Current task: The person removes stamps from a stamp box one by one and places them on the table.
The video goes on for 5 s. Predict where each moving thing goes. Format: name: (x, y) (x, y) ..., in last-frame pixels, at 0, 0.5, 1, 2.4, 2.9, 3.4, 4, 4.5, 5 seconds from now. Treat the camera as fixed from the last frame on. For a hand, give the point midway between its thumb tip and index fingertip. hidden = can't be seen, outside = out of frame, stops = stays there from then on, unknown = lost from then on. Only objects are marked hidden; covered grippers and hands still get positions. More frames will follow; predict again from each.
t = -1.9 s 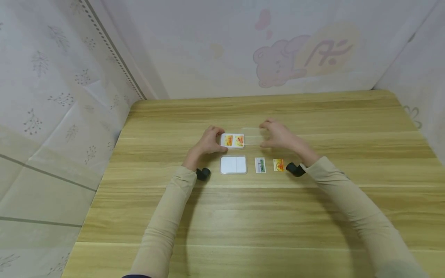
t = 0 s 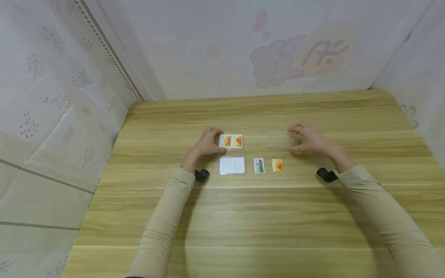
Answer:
clear plastic box lid: (282, 140) (292, 140) (299, 140) stops
right hand: (285, 140) (294, 141) (300, 141) (302, 142) (302, 142) (296, 137) (282, 133) (270, 132) (259, 133)

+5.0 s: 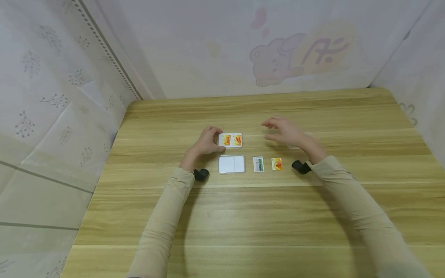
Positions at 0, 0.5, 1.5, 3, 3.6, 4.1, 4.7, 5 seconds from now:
yellow stamp with red diagonal design: (238, 141) (238, 141) (238, 141) (237, 140) (238, 140) (238, 139) (246, 138) (251, 138)
right hand: (259, 131) (248, 132) (232, 136) (231, 138) (234, 135) (236, 134) (244, 133) (248, 133)

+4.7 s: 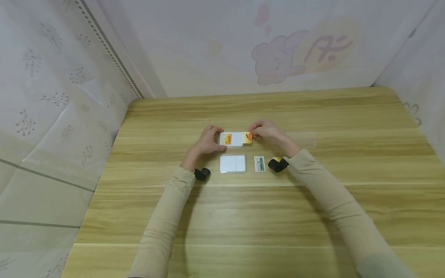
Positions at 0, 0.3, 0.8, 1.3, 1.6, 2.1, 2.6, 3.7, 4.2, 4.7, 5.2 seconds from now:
yellow stamp with red diagonal design: (248, 137) (252, 137) (260, 137) (269, 137) (274, 137) (277, 140) stops
right hand: (245, 132) (250, 132) (258, 132) (267, 131) (272, 132) (275, 134) (274, 135) (269, 133) (259, 133) (247, 133) (238, 134)

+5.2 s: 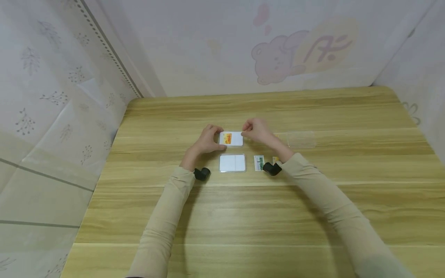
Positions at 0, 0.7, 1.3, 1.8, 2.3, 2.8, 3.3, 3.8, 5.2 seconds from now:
yellow stamp with orange design: (227, 138) (227, 138) (228, 139) (227, 139) (227, 139) (227, 138) (227, 136) (234, 136) (249, 134)
right hand: (238, 133) (226, 134) (224, 135) (224, 136) (224, 136) (223, 136) (223, 135) (230, 134) (246, 131)

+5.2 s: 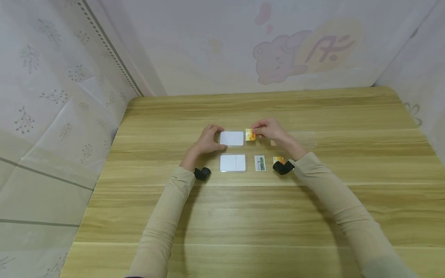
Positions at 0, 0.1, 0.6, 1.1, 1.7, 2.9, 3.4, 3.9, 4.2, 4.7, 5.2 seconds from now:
yellow stamp with orange design: (250, 134) (252, 134) (258, 136) (260, 139) stops
left hand: (219, 139) (219, 139) (220, 139) (219, 139) (219, 139) (227, 134) (250, 129) (274, 133) (284, 135) (291, 138) (289, 138)
right hand: (247, 130) (249, 130) (254, 132) (256, 134) (259, 135) (272, 125) (287, 127) (302, 133) (305, 135) stops

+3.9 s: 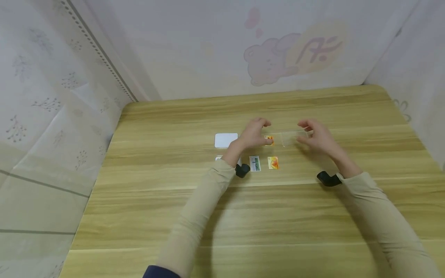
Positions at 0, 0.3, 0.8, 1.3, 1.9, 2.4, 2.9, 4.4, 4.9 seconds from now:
clear plastic box lid: (294, 139) (294, 139) (297, 138) (297, 138) (298, 138) (299, 136) (300, 130) (284, 124) (274, 125)
left hand: (267, 133) (277, 135) (283, 138) (282, 137) (284, 137) (285, 133) (288, 128) (273, 124) (263, 125)
right hand: (294, 132) (297, 135) (298, 137) (299, 137) (300, 137) (303, 135) (306, 130) (291, 126) (282, 127)

